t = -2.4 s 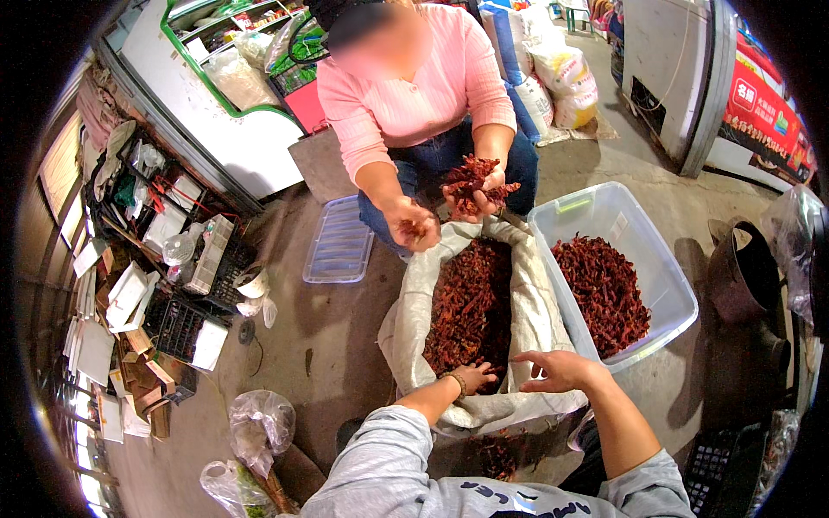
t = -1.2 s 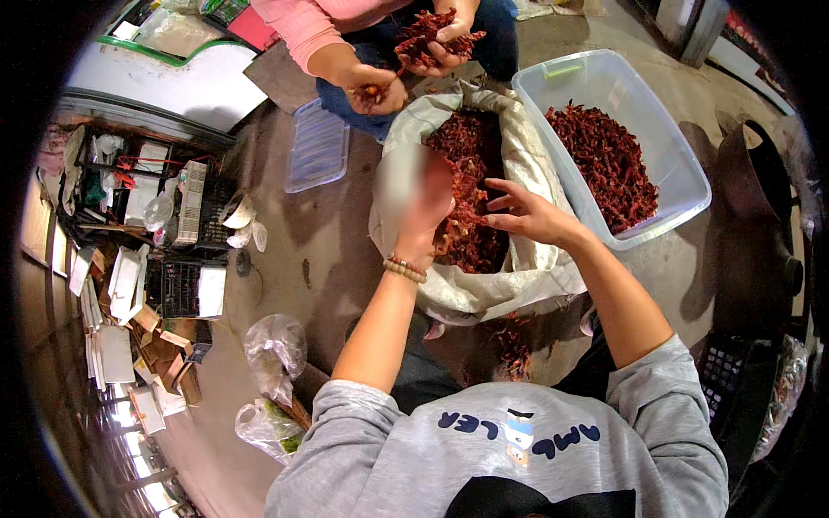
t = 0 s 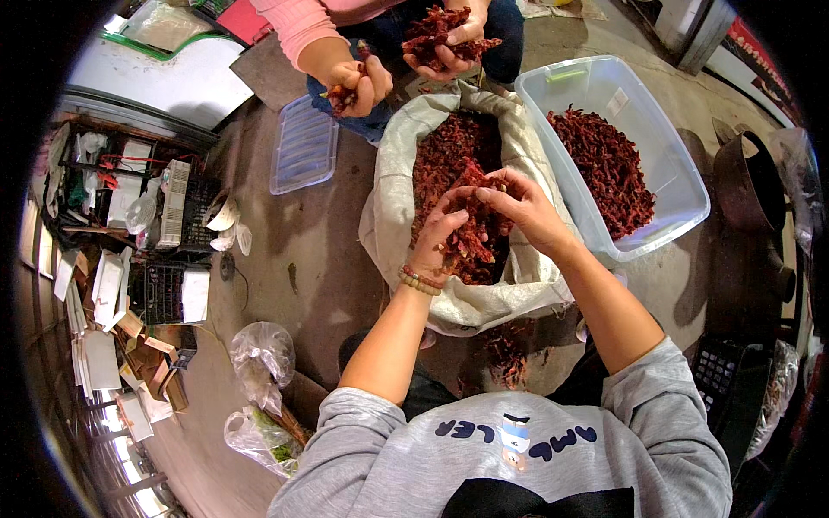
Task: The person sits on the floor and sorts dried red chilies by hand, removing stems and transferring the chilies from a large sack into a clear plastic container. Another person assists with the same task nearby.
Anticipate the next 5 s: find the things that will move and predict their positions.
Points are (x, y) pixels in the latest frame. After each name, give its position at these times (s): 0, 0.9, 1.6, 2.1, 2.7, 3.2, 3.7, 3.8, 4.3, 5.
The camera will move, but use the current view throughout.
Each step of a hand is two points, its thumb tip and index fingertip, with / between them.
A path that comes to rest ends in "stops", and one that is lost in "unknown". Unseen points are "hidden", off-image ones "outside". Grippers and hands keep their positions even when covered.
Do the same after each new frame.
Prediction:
handful of dried red chilies: (474, 218) (484, 209) (483, 212) (470, 206) (478, 192) (448, 200) (448, 199) (447, 201) (458, 202) (468, 208)
left hand: (463, 210)/(471, 188) (464, 208)/(477, 186) (463, 203)/(482, 190) (449, 192)/(472, 177) (450, 192)/(466, 170) (420, 186)/(436, 157) (420, 187)/(439, 155) (419, 188)/(438, 156) (436, 190)/(454, 162) (444, 191)/(462, 165)
right hand: (484, 191)/(483, 190) (518, 161)/(501, 172) (509, 162)/(498, 173) (522, 149)/(507, 159) (538, 138)/(523, 144) (542, 134)/(529, 140) (497, 188)/(492, 177) (487, 218)/(477, 202) (485, 200)/(482, 189) (481, 230)/(466, 209)

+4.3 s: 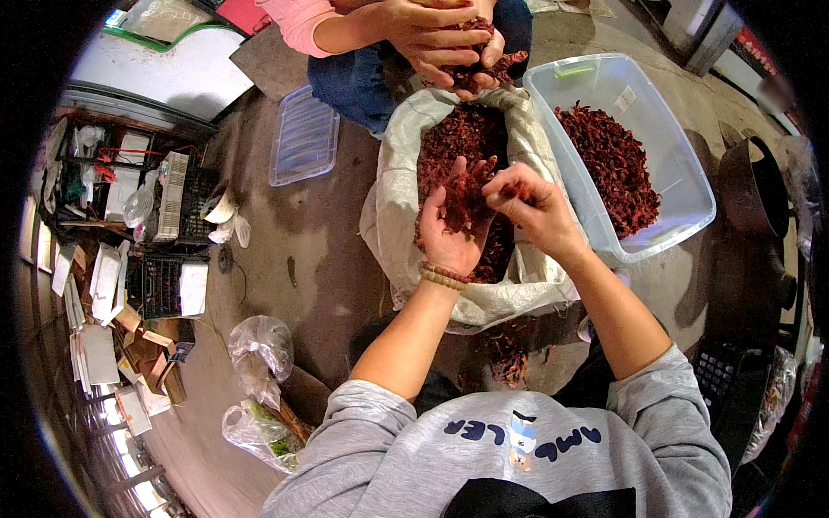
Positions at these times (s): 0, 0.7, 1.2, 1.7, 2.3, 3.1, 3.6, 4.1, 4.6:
handful of dried red chilies: (466, 199) (476, 206) (474, 206) (475, 201) (482, 203) (474, 198) (476, 197) (480, 194) (486, 199)
left hand: (443, 186)/(462, 158) (452, 187)/(470, 161) (453, 187)/(473, 162) (447, 184)/(468, 160) (452, 186)/(478, 166) (439, 180)/(460, 151) (445, 182)/(463, 152) (447, 183)/(463, 152) (465, 186)/(486, 163)
right hand: (494, 199)/(491, 187) (489, 229)/(475, 208) (494, 234)/(475, 215) (531, 165)/(527, 166) (501, 182)/(491, 170) (502, 212)/(504, 183) (505, 182)/(502, 178) (504, 188)/(498, 174) (509, 193)/(502, 169)

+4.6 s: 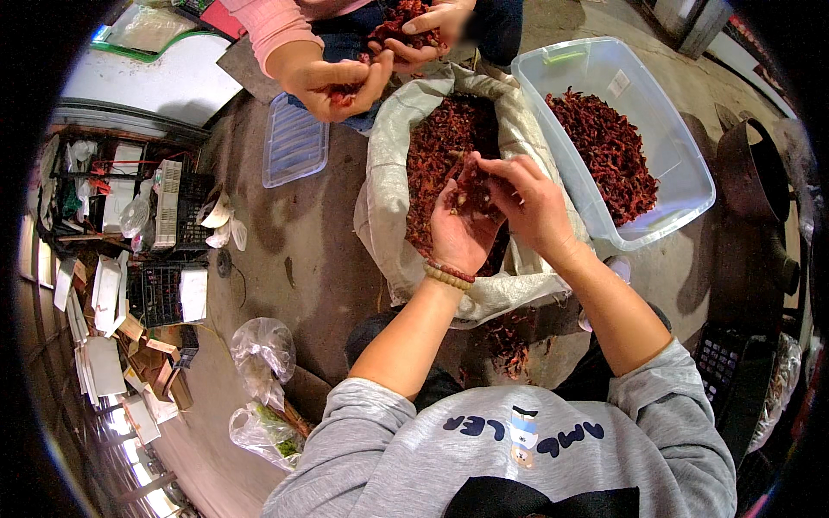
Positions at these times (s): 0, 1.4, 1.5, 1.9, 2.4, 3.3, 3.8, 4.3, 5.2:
handful of dried red chilies: (474, 192) (479, 198) (477, 197) (456, 187) (450, 186) (451, 207) (462, 195) (463, 185) (491, 186)
left hand: (453, 179)/(474, 155) (451, 177)/(477, 152) (451, 177)/(477, 152) (428, 172)/(446, 136) (419, 175)/(435, 134) (421, 175)/(438, 188) (436, 176)/(464, 164) (436, 171)/(454, 139) (447, 180)/(459, 143)
right hand: (497, 185)/(489, 161) (514, 151)/(506, 161) (523, 145)/(513, 154) (545, 137)/(529, 142) (476, 206)/(493, 202) (493, 198)/(482, 207) (527, 152)/(515, 165) (528, 151)/(513, 167) (485, 190)/(505, 185)

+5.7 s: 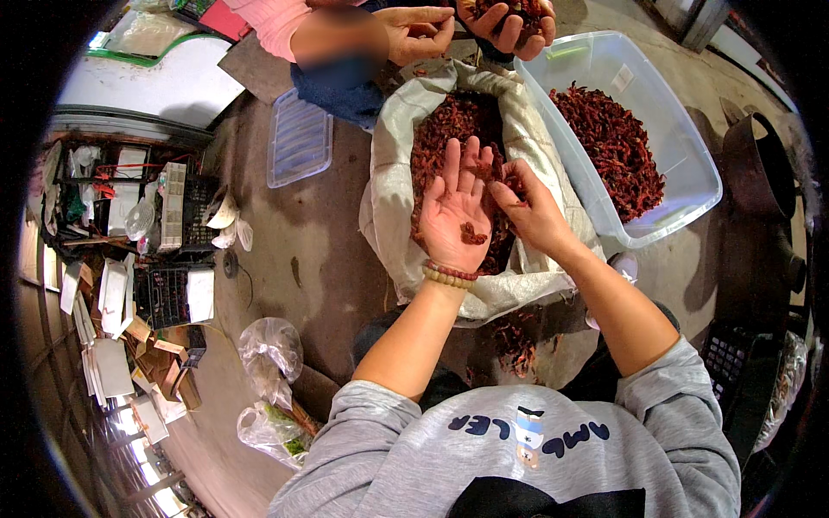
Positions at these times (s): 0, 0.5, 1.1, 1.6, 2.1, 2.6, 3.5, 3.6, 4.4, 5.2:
handful of dried red chilies: (508, 194) (503, 200) (497, 213) (617, 157) hidden hidden hidden hidden hidden hidden
handful of dried red chilies: hidden hidden hidden hidden hidden hidden hidden hidden (434, 213) (474, 210)
left hand: (443, 178)/(457, 140) (434, 176)/(448, 139) (435, 171)/(458, 144) (605, 109)/(612, 110) (481, 162)/(481, 156) (423, 237)/(424, 222) (443, 261)/(454, 232) (443, 260)/(454, 234) (434, 197)/(436, 177) (454, 190)/(471, 183)
right hand: (491, 187)/(502, 179) (497, 181)/(495, 184) (489, 196)/(490, 198) (628, 142)/(622, 143) (629, 145)/(619, 130) (507, 312)/(512, 296) (502, 308)/(502, 291) (501, 308)/(502, 290) (485, 252)/(489, 227) (483, 183)/(480, 178)

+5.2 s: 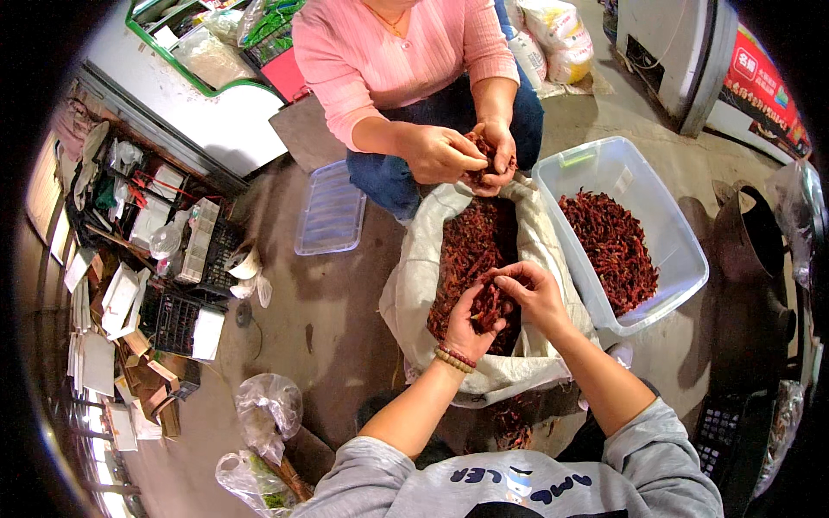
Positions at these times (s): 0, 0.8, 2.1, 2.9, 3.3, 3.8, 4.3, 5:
handful of dried red chilies: (491, 302) (466, 295) (489, 291) (478, 292) (490, 303) (493, 299) (475, 294) (465, 292)
left hand: (477, 284)/(491, 279) (448, 281)/(468, 261) (464, 276)/(485, 255) (455, 282)/(475, 253) (475, 290)/(495, 266) (468, 290)/(487, 261) (457, 278)/(477, 251) (446, 279)/(464, 246)
right hand: (500, 280)/(498, 275) (541, 245)/(500, 250) (524, 261)/(501, 277) (518, 261)/(506, 270) (501, 276)/(503, 270) (518, 264)/(513, 263) (543, 251)/(537, 251) (525, 286)/(518, 282)

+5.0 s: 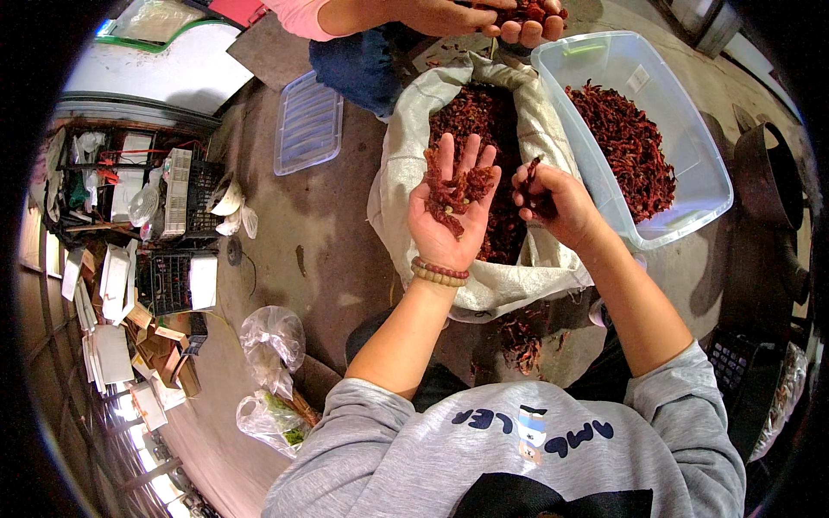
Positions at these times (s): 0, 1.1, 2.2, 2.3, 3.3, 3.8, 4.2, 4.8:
handful of dried red chilies: (456, 192) (473, 194) (474, 199) (475, 198) (491, 183) (483, 187) (483, 192) hidden
left hand: (430, 177)/(450, 136) (441, 172)/(459, 137) (445, 173)/(467, 143) (446, 175)/(468, 145) (468, 165)/(491, 137) (461, 170)/(483, 141) (464, 173)/(489, 160) (623, 139)/(613, 146)
right hand: (531, 183)/(523, 178) (487, 203)/(491, 169) (505, 185)/(508, 192) (498, 196)/(502, 198) (574, 136)/(561, 143) (641, 137)/(650, 131) (551, 207)/(551, 201) (533, 307)/(536, 299)

